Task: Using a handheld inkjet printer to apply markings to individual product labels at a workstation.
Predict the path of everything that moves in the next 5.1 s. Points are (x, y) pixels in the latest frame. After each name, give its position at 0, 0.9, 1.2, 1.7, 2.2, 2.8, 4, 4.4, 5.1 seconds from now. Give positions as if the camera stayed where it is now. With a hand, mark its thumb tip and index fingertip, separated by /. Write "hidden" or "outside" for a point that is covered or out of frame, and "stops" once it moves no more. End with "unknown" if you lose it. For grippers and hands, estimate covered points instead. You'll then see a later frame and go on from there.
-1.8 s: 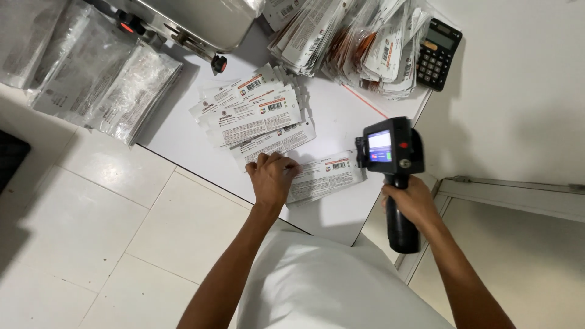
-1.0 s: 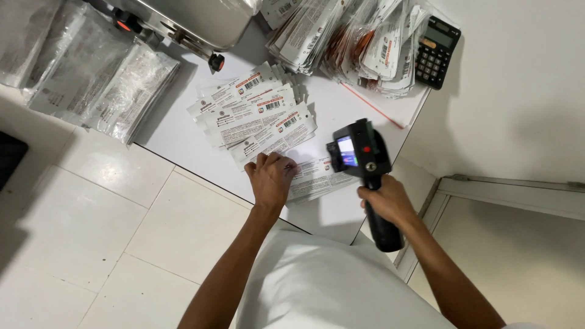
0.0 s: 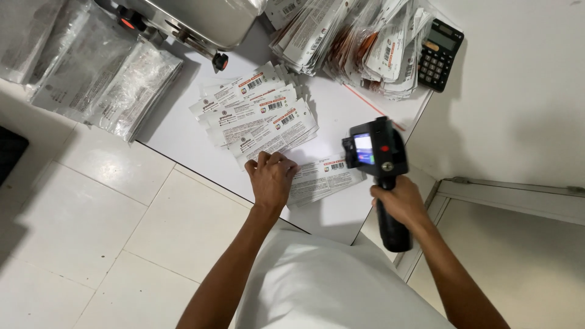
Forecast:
black handheld inkjet printer: (383, 167) (376, 168) (371, 172) (390, 167) (361, 172) (350, 177) (392, 167) (348, 179) (404, 162)
white barcode label: hidden (317, 173) (283, 133) (283, 133) hidden hidden hidden hidden hidden
white barcode label: hidden hidden (322, 180) (314, 162) (275, 135) hidden hidden hidden hidden
white barcode label: hidden hidden hidden hidden hidden hidden (285, 148) (271, 138) (271, 138)
left hand: (294, 170)/(293, 169) (293, 169)/(290, 168) (285, 160)/(276, 151) (290, 164)/(287, 164) (294, 172)/(291, 171) (297, 176)/(291, 171) (262, 158)/(251, 150) (299, 179)/(291, 173) (296, 175)/(293, 172)
right hand: (367, 190)/(375, 200) (361, 192)/(369, 201) (356, 196)/(364, 208) (373, 185)/(377, 200) (349, 195)/(358, 205) (341, 200)/(349, 212) (376, 186)/(380, 203) (340, 202)/(350, 214) (381, 181)/(389, 192)

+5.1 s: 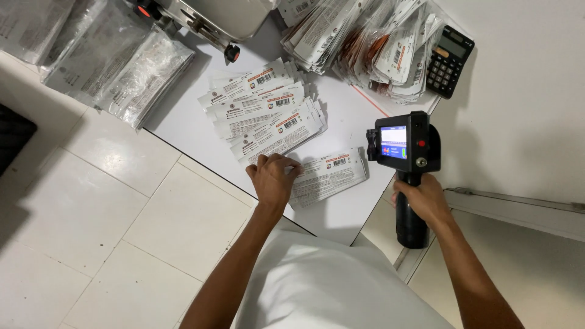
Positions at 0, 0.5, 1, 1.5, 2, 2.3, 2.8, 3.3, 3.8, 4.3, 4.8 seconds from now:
black handheld inkjet printer: (409, 164) (355, 176) (403, 163) (357, 172) (375, 169) (358, 171) (397, 165) (362, 170) (403, 163) (403, 165) (353, 174)
white barcode label: (324, 174) (279, 133) (279, 133) hidden hidden hidden hidden hidden hidden hidden hidden
white barcode label: hidden (319, 183) (314, 161) (275, 133) hidden hidden hidden hidden hidden hidden hidden
white barcode label: hidden hidden hidden (318, 180) (279, 134) (279, 134) hidden hidden hidden hidden hidden
white barcode label: hidden hidden hidden hidden (322, 180) (322, 180) (305, 148) (276, 132) (276, 132) (276, 132) hidden
white barcode label: hidden hidden hidden hidden hidden hidden (323, 180) (323, 180) (325, 175) (322, 173) (274, 132)
left hand: (300, 172)/(297, 169) (303, 175)/(296, 170) (287, 164)/(284, 163) (301, 174)/(297, 172) (299, 170)/(287, 155) (303, 177)/(299, 172) (278, 158)/(278, 156) (306, 178)/(298, 171) (301, 173)/(298, 171) (300, 168)/(298, 165) (303, 174)/(300, 165)
right hand: (384, 182)/(392, 194) (345, 196)/(354, 210) (382, 182)/(390, 194) (347, 195)/(356, 208) (365, 192)/(373, 206) (350, 194)/(359, 207) (379, 182)/(385, 196) (353, 191)/(363, 204) (387, 179)/(391, 196) (383, 184)/(389, 199) (345, 196)/(351, 207)

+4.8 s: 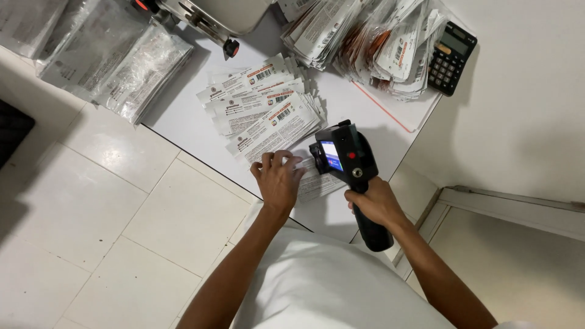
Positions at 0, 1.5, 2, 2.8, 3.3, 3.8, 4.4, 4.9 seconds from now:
black handheld inkjet printer: (352, 172) (397, 165) (349, 169) (404, 162) (358, 171) (400, 160) (415, 168) (403, 178)
white barcode label: hidden (315, 162) (272, 131) (272, 131) hidden hidden hidden hidden
white barcode label: hidden hidden (318, 180) (326, 170) (271, 130) (271, 130) hidden hidden
white barcode label: hidden hidden hidden hidden (320, 178) (301, 148) (266, 110) (266, 110)
left hand: (302, 171)/(299, 162) (289, 161)/(287, 157) (298, 172)/(294, 162) (299, 169)/(299, 165) (302, 171)/(299, 161) (282, 152)/(273, 146) (326, 197)/(325, 157) (363, 195)/(351, 160)
right hand: (344, 194)/(350, 205) (380, 180)/(384, 200) (341, 191)/(351, 203) (386, 180)/(392, 198) (348, 193)/(358, 204) (383, 178)/(387, 195) (390, 187)/(393, 204) (381, 197)/(383, 212)

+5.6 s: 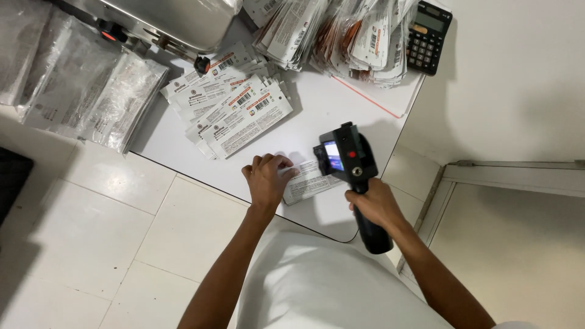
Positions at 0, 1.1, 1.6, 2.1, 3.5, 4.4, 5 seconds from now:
black handheld inkjet printer: (354, 171) (347, 171) (390, 163) (363, 163) (360, 163) (386, 158) (349, 169)
white barcode label: (312, 179) (269, 145) hidden hidden hidden hidden hidden
white barcode label: hidden (311, 179) (290, 141) (269, 138) hidden hidden hidden
white barcode label: hidden hidden hidden hidden hidden (310, 156) (263, 131)
left hand: (294, 172)/(289, 168) (295, 172)/(289, 166) (265, 154)/(256, 147) (290, 171)/(288, 169) (292, 171)/(289, 169) (284, 162)/(281, 161) (295, 173)/(288, 170)
right hand: (343, 195)/(352, 206) (338, 197)/(344, 207) (372, 186)/(377, 198) (352, 187)/(362, 195) (349, 189)/(359, 200) (371, 178)/(377, 192) (338, 192)/(349, 206)

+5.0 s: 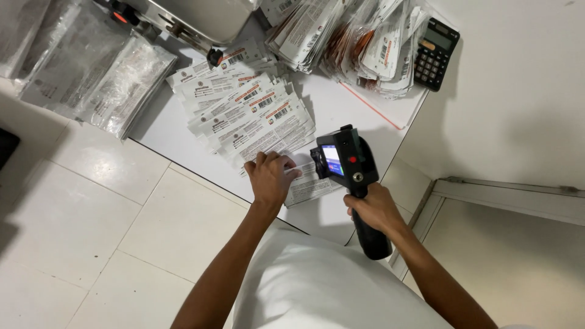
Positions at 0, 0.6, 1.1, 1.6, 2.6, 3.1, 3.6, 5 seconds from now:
black handheld inkjet printer: (353, 175) (383, 171) (371, 168) (347, 179) (385, 164) (351, 173) (371, 169) (387, 158)
white barcode label: (314, 181) (285, 138) (274, 137) hidden hidden hidden hidden hidden
white barcode label: hidden (320, 182) (318, 177) (269, 133) hidden hidden hidden hidden
white barcode label: hidden hidden hidden hidden (317, 168) (265, 137) hidden hidden
white barcode label: hidden hidden hidden hidden hidden (314, 180) (281, 139) hidden
left hand: (297, 174)/(290, 170) (265, 149)/(256, 135) (293, 172)/(291, 171) (296, 177)/(290, 172) (290, 171)/(288, 169) (296, 177)/(291, 174) (253, 150)/(252, 149) (291, 177)/(288, 176)
right hand: (340, 197)/(350, 212) (364, 190)/(373, 205) (359, 189)/(366, 200) (339, 201)/(349, 212) (367, 183)/(375, 198) (343, 196)/(353, 207) (353, 189)/(363, 203) (370, 178)/(378, 191)

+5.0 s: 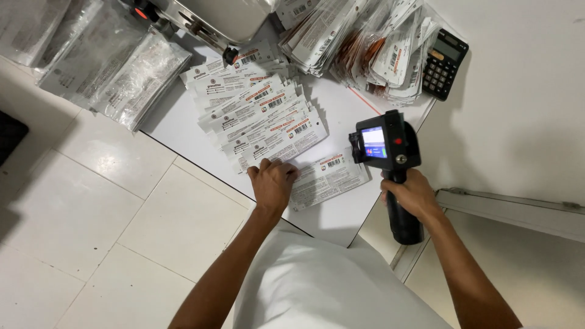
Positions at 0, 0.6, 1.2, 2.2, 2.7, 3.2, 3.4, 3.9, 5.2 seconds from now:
black handheld inkjet printer: (392, 161) (349, 175) (395, 165) (359, 179) (407, 168) (416, 171) (414, 173) (406, 174) (387, 166)
white barcode label: (324, 175) (279, 136) hidden hidden hidden hidden hidden hidden hidden
white barcode label: hidden (317, 184) (301, 146) (287, 136) (287, 136) (287, 136) (287, 136) (287, 136) hidden
white barcode label: hidden hidden hidden hidden (333, 179) (330, 176) (325, 174) (322, 168) (285, 135)
left hand: (295, 176)/(292, 176) (299, 176)/(293, 175) (278, 155)/(274, 150) (306, 186)/(305, 172) (371, 221)/(376, 189) (307, 187)/(301, 170) (303, 176)/(298, 170) (295, 166)/(294, 164) (288, 155)/(280, 141)
right hand: (374, 180)/(382, 193) (346, 197)/(353, 209) (378, 180)/(381, 197) (349, 201)/(358, 211) (389, 185)/(391, 200) (394, 192)/(395, 205) (392, 193)/(391, 205) (384, 194)/(387, 212) (368, 187)/(374, 202)

